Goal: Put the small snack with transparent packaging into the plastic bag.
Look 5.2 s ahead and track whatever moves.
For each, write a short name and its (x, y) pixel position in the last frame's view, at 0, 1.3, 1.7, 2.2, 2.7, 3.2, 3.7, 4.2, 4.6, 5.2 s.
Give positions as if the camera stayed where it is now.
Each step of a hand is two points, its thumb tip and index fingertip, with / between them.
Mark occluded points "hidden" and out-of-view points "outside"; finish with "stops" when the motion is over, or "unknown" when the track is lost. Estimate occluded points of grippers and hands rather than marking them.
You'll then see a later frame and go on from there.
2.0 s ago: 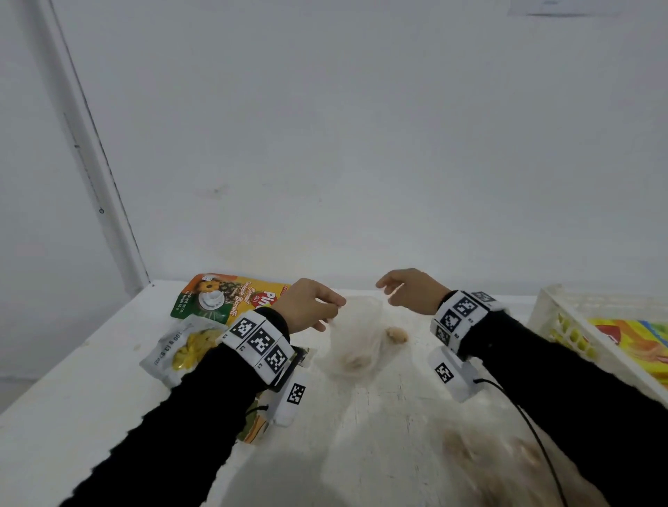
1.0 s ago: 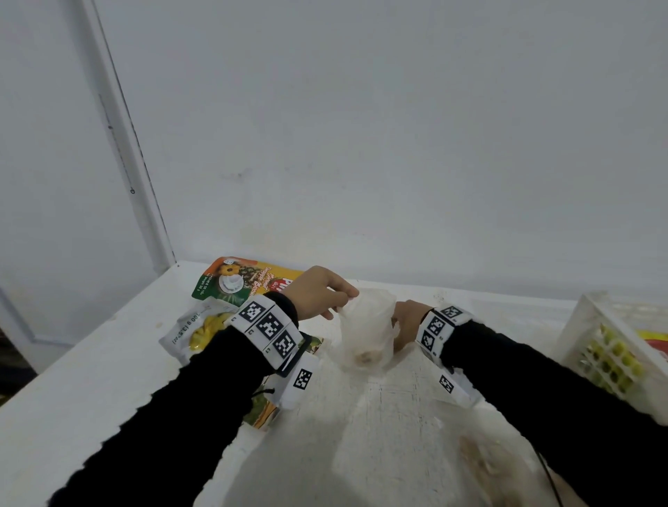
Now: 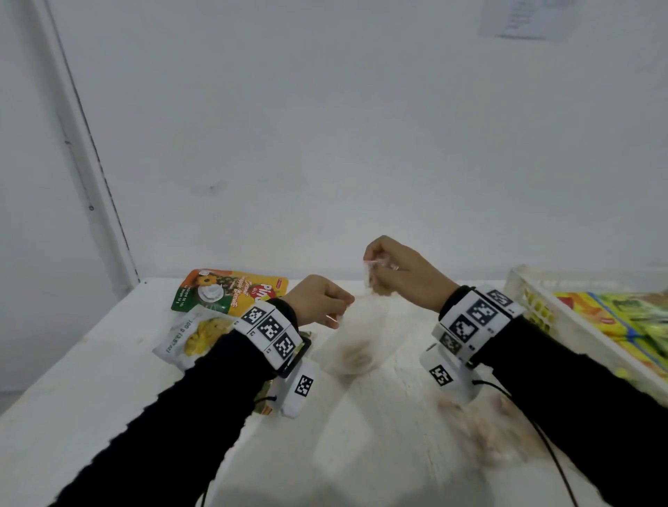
small clear zip bag of snacks: (360, 335) (374, 321) (370, 321) (366, 332) (357, 345) (358, 361) (389, 387) (415, 444) (413, 422) (419, 381)
small clear zip bag of snacks: (475, 431) (475, 431) (475, 431) (475, 431) (475, 431) (475, 431) (475, 431) (475, 431) (464, 416) (456, 379)
left hand: (340, 310)/(351, 303) (386, 326)/(384, 315) (370, 283)/(377, 294) (362, 286)/(362, 291) (355, 301)/(355, 304) (349, 310)/(345, 320) (371, 333)/(366, 344) (435, 396)/(405, 345) (432, 406)/(414, 369) (441, 362)/(417, 334)
right hand: (375, 271)/(367, 263) (384, 288)/(391, 289) (373, 289)/(377, 282) (369, 296)/(374, 295) (360, 306)/(364, 305) (378, 323)/(385, 327) (421, 351)/(428, 356) (479, 400)/(487, 359) (460, 403)/(467, 370) (454, 363)/(462, 345)

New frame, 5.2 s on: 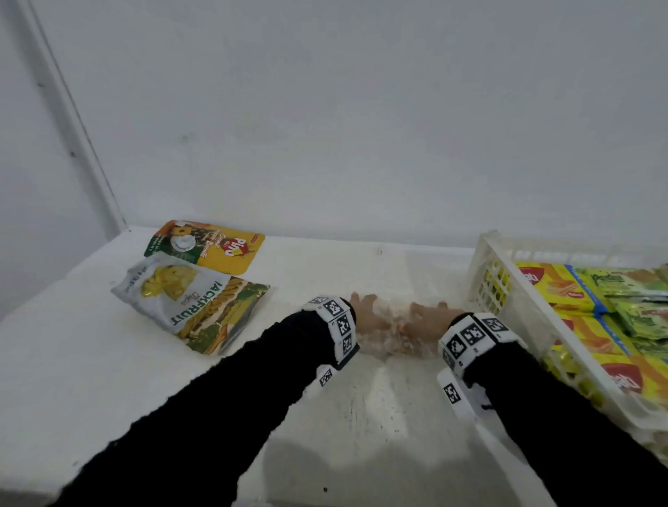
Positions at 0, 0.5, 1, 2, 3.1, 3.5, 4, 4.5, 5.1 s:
small clear zip bag of snacks: (378, 341) (432, 323) (432, 323) hidden (366, 335) (364, 300) (342, 188) (317, 239) hidden
small clear zip bag of snacks: (409, 341) (351, 327) stops
jackfruit chips pouch: (191, 300) (216, 304) (224, 282) (307, 273) (300, 248) (301, 244) (308, 258) (300, 265) (304, 250)
left hand: (387, 322)/(373, 294) (200, 281)/(193, 263) (168, 292)/(172, 261) (264, 242)/(285, 241) (259, 224)/(275, 225) (262, 230)/(275, 212) (273, 233)/(285, 217) (272, 237)/(291, 211) (262, 222)/(280, 204)
right hand: (401, 324)/(417, 309) (251, 297)/(269, 314) (239, 274)/(248, 277) (276, 299)/(277, 295) (340, 310)/(348, 295) (342, 273)/(340, 272) (336, 167)/(327, 154) (322, 241)/(309, 224) (375, 266)/(364, 267)

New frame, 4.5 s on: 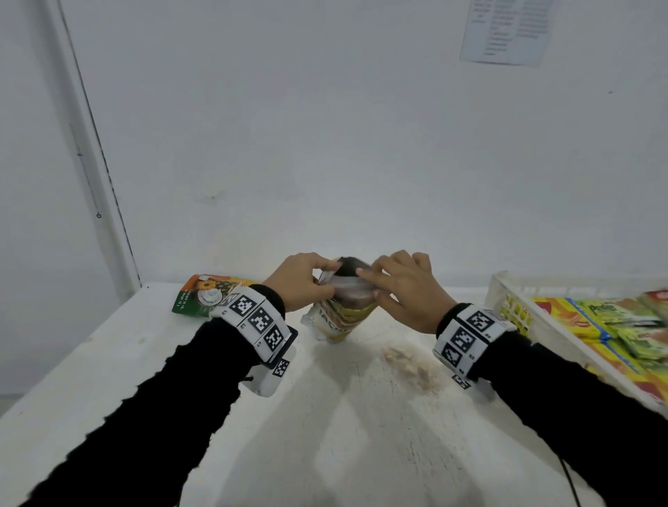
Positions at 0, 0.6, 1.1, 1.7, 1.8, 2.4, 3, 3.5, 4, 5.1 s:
small clear zip bag of snacks: (413, 368) (413, 368) (418, 366) (421, 355) (421, 357) (415, 360) (418, 270) (354, 273) (359, 284) hidden
jackfruit chips pouch: (340, 312) (344, 297) (344, 296) (347, 299) (347, 300) (346, 300) (342, 300) (342, 312) (345, 305) (358, 300)
left hand: (330, 287)/(341, 263) (319, 274)/(331, 257) (318, 274)/(332, 257) (320, 277)/(334, 259) (320, 280)/(336, 262) (321, 281)/(336, 260) (327, 283)/(339, 257) (326, 284)/(335, 259) (332, 288)/(350, 259) (330, 273)/(348, 257)
right hand: (376, 289)/(359, 274) (407, 309)/(395, 311) (393, 342)/(387, 335) (409, 323)/(395, 317) (408, 323)/(397, 309) (412, 373)/(402, 334) (416, 279)/(416, 242) (374, 284)/(356, 263) (353, 324)/(345, 298) (441, 365)/(434, 346)

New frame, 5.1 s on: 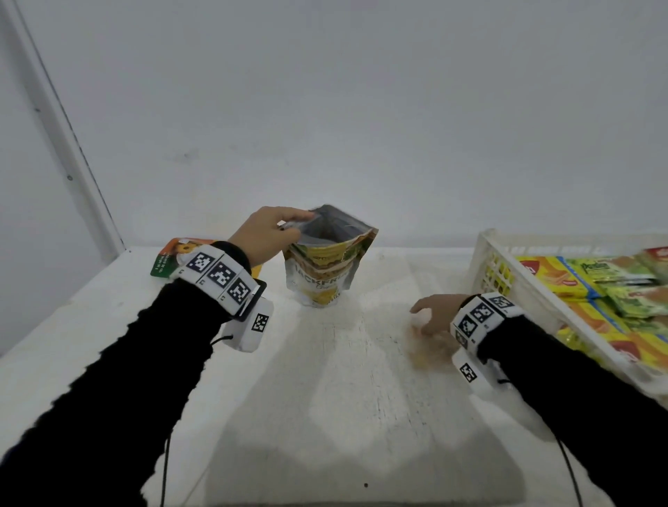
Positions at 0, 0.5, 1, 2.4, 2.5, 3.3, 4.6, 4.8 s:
small clear zip bag of snacks: (428, 350) (428, 350) (409, 355) (379, 304) (380, 286) (186, 180) hidden hidden
jackfruit chips pouch: (326, 259) (325, 261) (321, 261) (322, 257) (321, 258) (307, 273) (308, 278) (303, 275)
left hand: (294, 232)/(315, 214) (295, 235)/(316, 218) (292, 236)/(317, 216) (296, 232)/(312, 209) (296, 232)/(310, 207) (300, 227)/(305, 210) (304, 252)/(293, 248) (304, 247)/(298, 211)
right hand: (417, 325)/(414, 307) (417, 306)/(418, 306) (411, 330)/(413, 324) (391, 309)/(386, 297) (401, 284)/(393, 281) (323, 221)/(319, 224) (306, 270)/(315, 255) (309, 249)/(309, 239)

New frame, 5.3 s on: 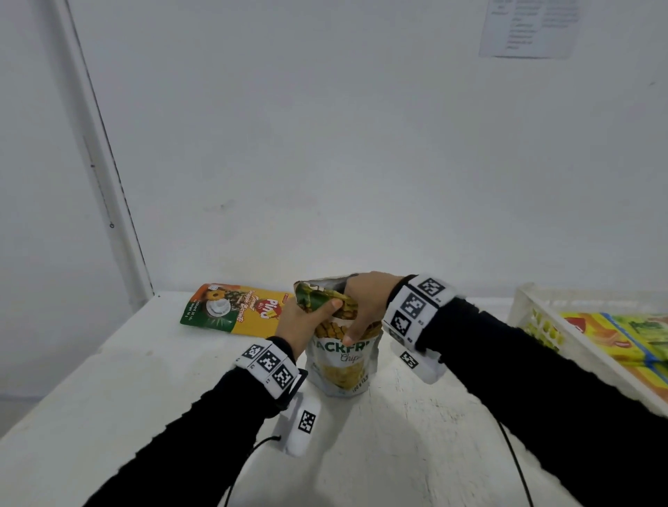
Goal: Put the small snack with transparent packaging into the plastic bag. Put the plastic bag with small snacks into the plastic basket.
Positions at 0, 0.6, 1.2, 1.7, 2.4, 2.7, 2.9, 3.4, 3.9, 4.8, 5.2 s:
jackfruit chips pouch: (341, 343) (345, 333) (349, 348) (358, 350) (376, 360) (372, 363) (375, 362) (376, 358) (348, 347) (334, 317) (355, 313)
orange Pina biscuit pouch: (235, 310) (235, 310) (235, 310) (235, 310) (235, 310) (235, 310) (235, 310) (235, 310) (235, 310) (239, 332) (245, 335)
left hand: (339, 299)/(340, 296) (342, 289)/(335, 292) (340, 298)/(336, 300) (365, 344)/(344, 311) (363, 317)/(367, 316) (336, 283)/(345, 288) (339, 282)/(345, 287) (330, 279)/(337, 284) (293, 281)/(306, 287) (247, 329)/(240, 312) (245, 338)/(235, 339)
right hand: (340, 341)/(345, 315) (361, 297)/(364, 255) (353, 324)/(351, 302) (366, 359)/(358, 341) (365, 285)/(368, 248) (357, 284)/(358, 283) (359, 280)/(363, 280) (397, 281)/(402, 290) (358, 354)/(348, 341) (344, 317)/(339, 302) (366, 311)/(366, 297)

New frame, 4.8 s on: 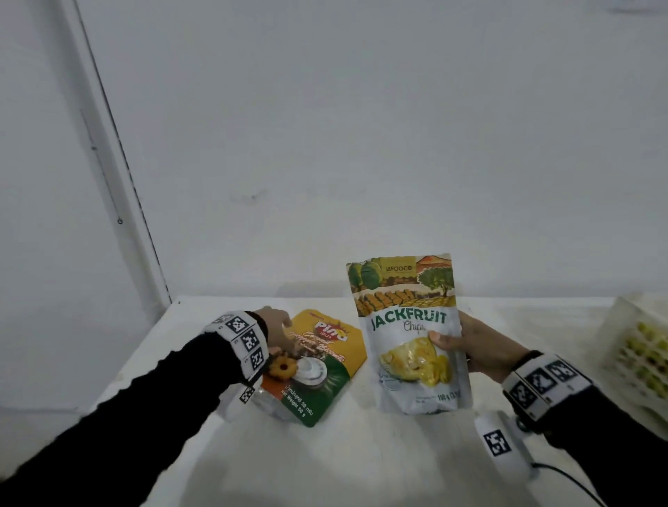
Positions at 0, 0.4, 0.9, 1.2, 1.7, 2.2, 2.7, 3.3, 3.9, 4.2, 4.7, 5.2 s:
jackfruit chips pouch: (409, 335) (440, 333) outside outside outside outside outside outside outside stops
orange Pina biscuit pouch: (311, 366) (315, 365) (563, 278) outside outside outside outside outside stops
white plastic basket: (637, 350) (637, 350) (637, 350) (637, 350) (637, 350) (637, 350) (637, 350) (637, 350) (637, 350) (637, 350) outside outside
left hand: (295, 345)/(282, 323) (296, 358)/(282, 357) (516, 274)/(506, 272) outside outside outside outside outside outside outside outside outside
right hand: (426, 337)/(416, 318) (462, 334)/(453, 313) outside outside outside outside outside outside outside outside outside outside

